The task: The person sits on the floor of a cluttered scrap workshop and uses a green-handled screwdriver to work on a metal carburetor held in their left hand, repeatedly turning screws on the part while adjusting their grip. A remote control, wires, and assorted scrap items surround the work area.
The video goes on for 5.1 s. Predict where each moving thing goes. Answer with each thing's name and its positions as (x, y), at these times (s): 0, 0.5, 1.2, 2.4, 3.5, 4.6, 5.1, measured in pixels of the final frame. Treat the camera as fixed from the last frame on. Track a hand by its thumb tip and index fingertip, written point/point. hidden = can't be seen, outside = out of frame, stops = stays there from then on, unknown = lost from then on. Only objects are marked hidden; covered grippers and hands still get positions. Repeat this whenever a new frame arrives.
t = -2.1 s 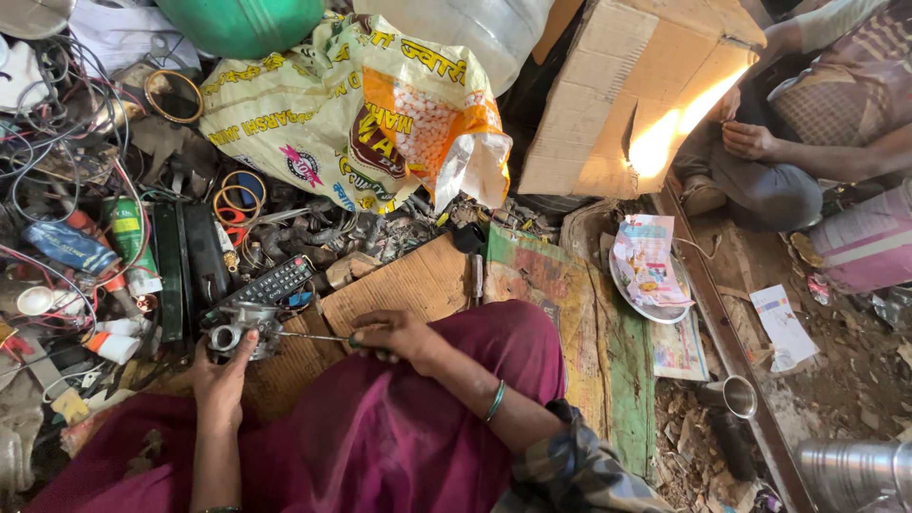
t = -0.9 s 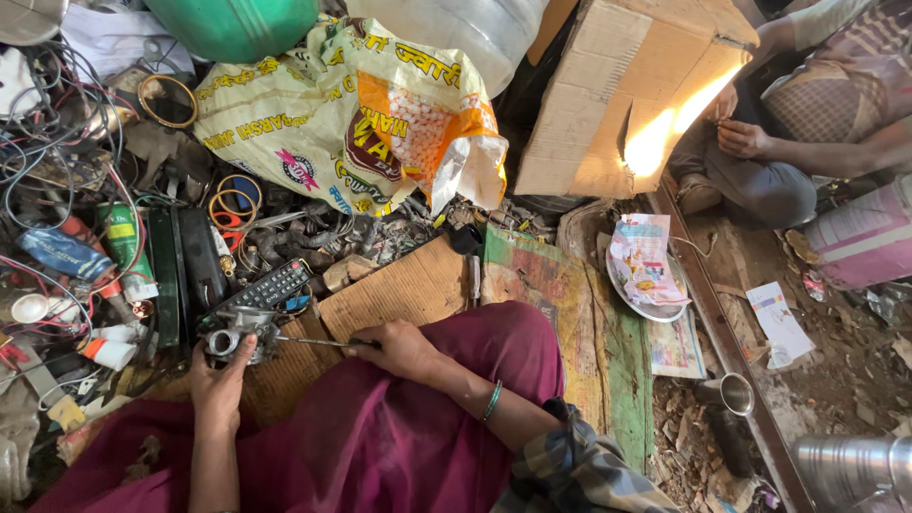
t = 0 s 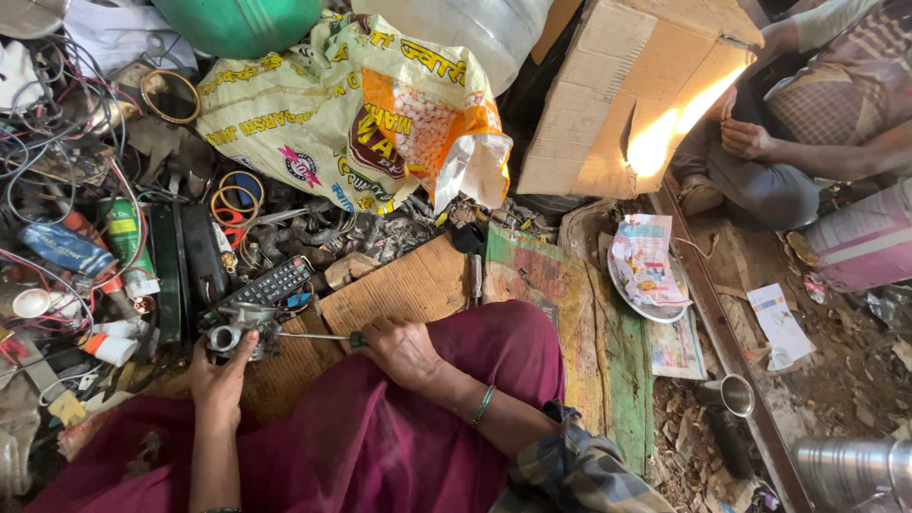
right hand: (357, 351)/(370, 339) (362, 338)/(356, 344) (354, 343)/(359, 357) (358, 356)/(353, 332) (358, 349)/(351, 338) (358, 360)/(353, 337) (361, 347)/(349, 326)

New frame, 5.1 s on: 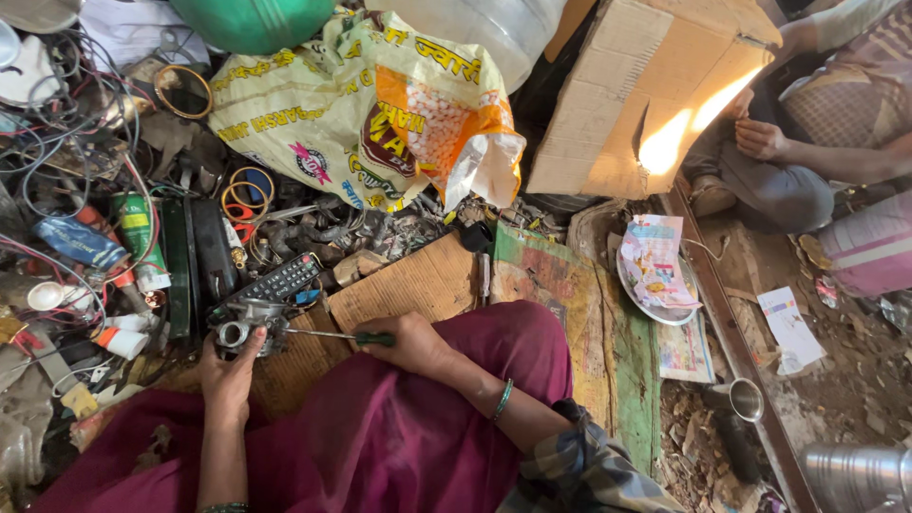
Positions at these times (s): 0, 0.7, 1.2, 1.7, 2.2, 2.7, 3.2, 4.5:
right hand: (367, 348)/(356, 326) (360, 348)/(362, 342) (370, 338)/(362, 338) (369, 353)/(359, 334) (362, 350)/(355, 342) (367, 337)/(358, 335) (362, 356)/(352, 336) (379, 339)/(372, 349)

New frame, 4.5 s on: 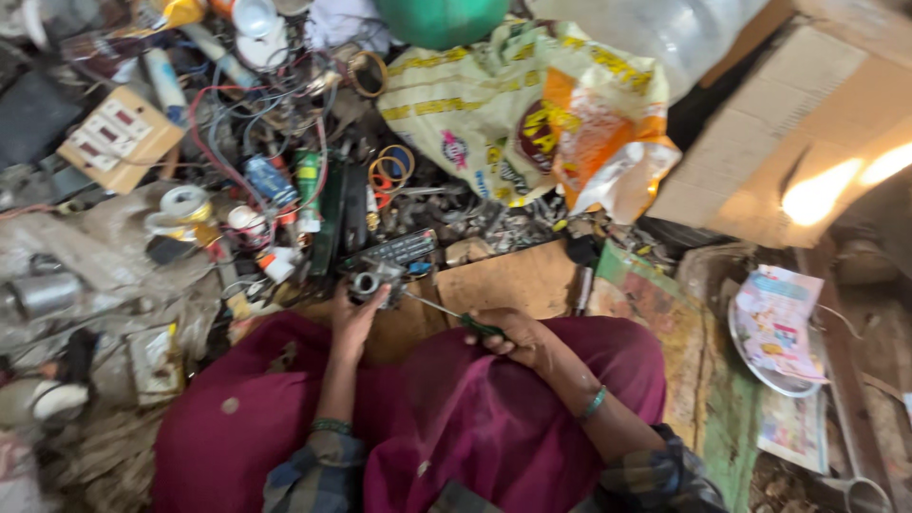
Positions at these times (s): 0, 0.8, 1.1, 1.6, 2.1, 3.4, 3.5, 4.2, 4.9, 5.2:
metal carburetor: (375, 281) (369, 270) (362, 274) (343, 296) (331, 315) (347, 324) (348, 321) (354, 320) stops
green-handled screwdriver: (460, 318) (449, 308) (456, 331) (453, 389) (454, 421) (469, 426) (473, 422) (483, 413) (474, 412) (474, 422)
left hand: (387, 282)/(371, 268) (379, 273)/(364, 262) (368, 286)/(348, 264) (354, 331)/(324, 282) (341, 359)/(314, 294) (355, 375)/(329, 302) (358, 375)/(332, 302) (365, 375)/(336, 301) (363, 366)/(337, 296) (364, 367)/(340, 296)
right hand: (475, 314)/(467, 322) (455, 321)/(453, 303) (479, 337)/(464, 330) (465, 425)/(464, 384) (474, 451)/(455, 422) (495, 432)/(474, 440) (490, 432)/(478, 445) (489, 436)/(492, 421) (482, 444)/(490, 417) (489, 451)/(482, 418)

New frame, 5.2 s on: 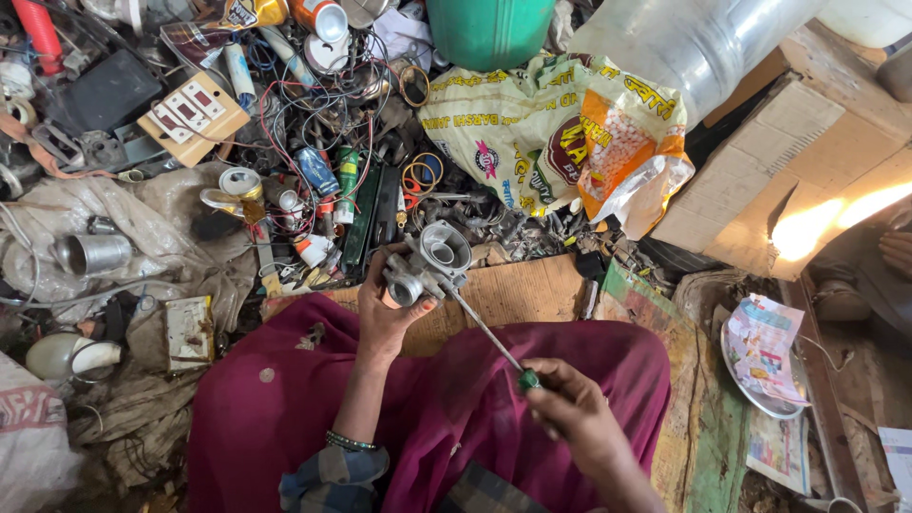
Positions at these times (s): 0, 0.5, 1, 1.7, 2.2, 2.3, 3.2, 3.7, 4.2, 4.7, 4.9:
right hand: (535, 392)/(526, 368) (517, 393)/(519, 366) (523, 381)/(520, 364) (537, 382)/(542, 354) (536, 381)/(535, 366) (534, 381)/(542, 357) (529, 380)/(539, 354) (542, 373)/(515, 387) (532, 384)/(534, 368) (527, 386)/(531, 361) (528, 384)/(538, 357)

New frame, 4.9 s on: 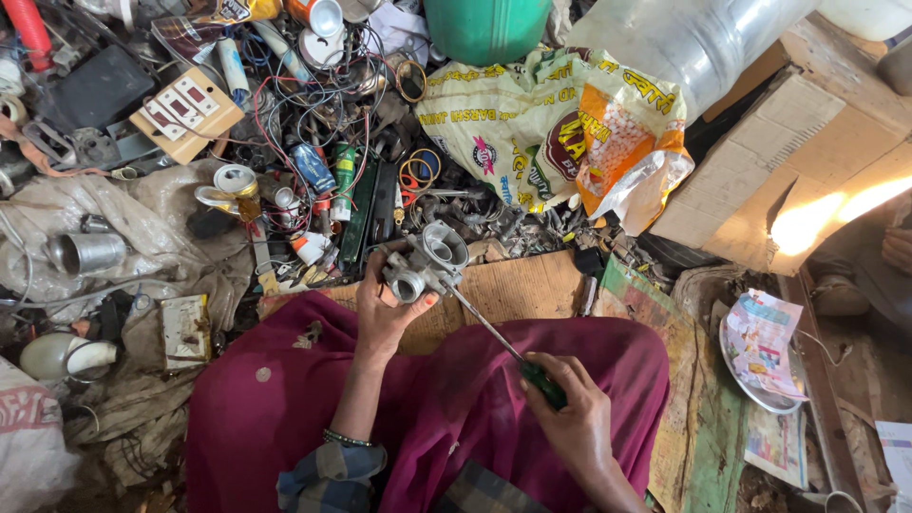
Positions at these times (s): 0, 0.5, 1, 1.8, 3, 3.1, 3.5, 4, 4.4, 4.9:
green-handled screwdriver: (520, 361) (525, 364) (511, 367) (508, 363) (506, 364) (514, 357) (505, 368) (503, 371) (511, 361) (508, 363)
left hand: (438, 296)/(408, 246) (440, 299)/(412, 245) (435, 296)/(405, 246) (418, 292)/(390, 243) (422, 291)/(394, 241) (426, 292)/(399, 242) (421, 294)/(396, 244) (423, 296)/(396, 244) (414, 296)/(387, 246) (415, 297)/(388, 246)
right hand: (525, 384)/(535, 356) (536, 377)/(535, 366) (545, 379)/(527, 380) (528, 382)/(519, 367) (519, 383)/(507, 373) (519, 382)/(519, 362) (527, 378)/(513, 376) (535, 370)/(506, 377) (545, 377)/(519, 362) (512, 389)/(514, 356)

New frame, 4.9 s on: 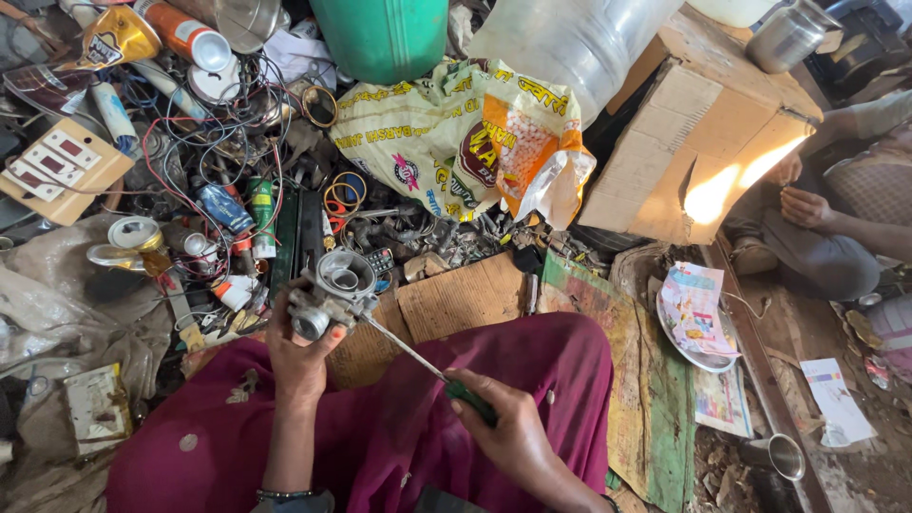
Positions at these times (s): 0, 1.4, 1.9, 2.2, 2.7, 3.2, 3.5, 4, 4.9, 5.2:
left hand: (340, 331)/(308, 282) (344, 334)/(312, 283) (340, 329)/(311, 283) (345, 324)/(311, 277) (350, 326)/(316, 279) (345, 330)/(312, 282) (349, 330)/(316, 280) (341, 332)/(308, 278) (357, 323)/(323, 281) (355, 326)/(322, 279)
right hand: (453, 405)/(451, 372) (480, 380)/(469, 384) (469, 388)/(455, 388) (456, 392)/(458, 366) (480, 394)/(465, 406) (482, 388)/(460, 387) (465, 394)/(460, 376) (464, 398)/(444, 398) (476, 390)/(471, 374) (484, 377)/(468, 392)

